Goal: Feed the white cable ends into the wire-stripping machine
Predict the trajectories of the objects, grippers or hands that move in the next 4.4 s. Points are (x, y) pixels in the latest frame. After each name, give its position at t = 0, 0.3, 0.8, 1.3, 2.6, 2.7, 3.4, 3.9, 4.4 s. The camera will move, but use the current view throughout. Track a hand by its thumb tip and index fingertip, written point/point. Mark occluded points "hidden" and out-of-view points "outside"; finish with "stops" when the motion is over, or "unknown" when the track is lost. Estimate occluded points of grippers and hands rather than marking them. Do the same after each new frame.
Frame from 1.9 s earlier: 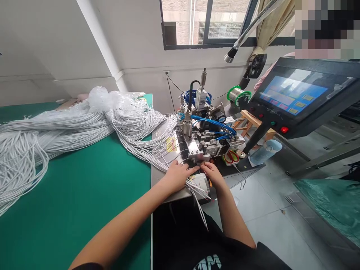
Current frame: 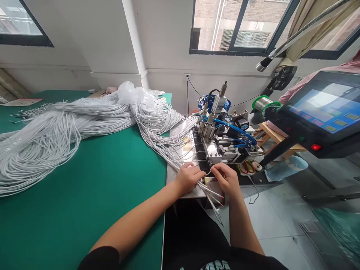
left hand: (200, 175)/(204, 174) (198, 173)/(207, 170) (200, 174)/(213, 171) (199, 175)/(207, 172) (206, 172)/(204, 174) (206, 172)/(203, 174) (202, 172)/(207, 173) stops
right hand: (213, 169)/(212, 173) (217, 169)/(217, 173) (216, 170)/(218, 175) (220, 172)/(221, 177) (220, 166)/(218, 167) (220, 167)/(217, 167) stops

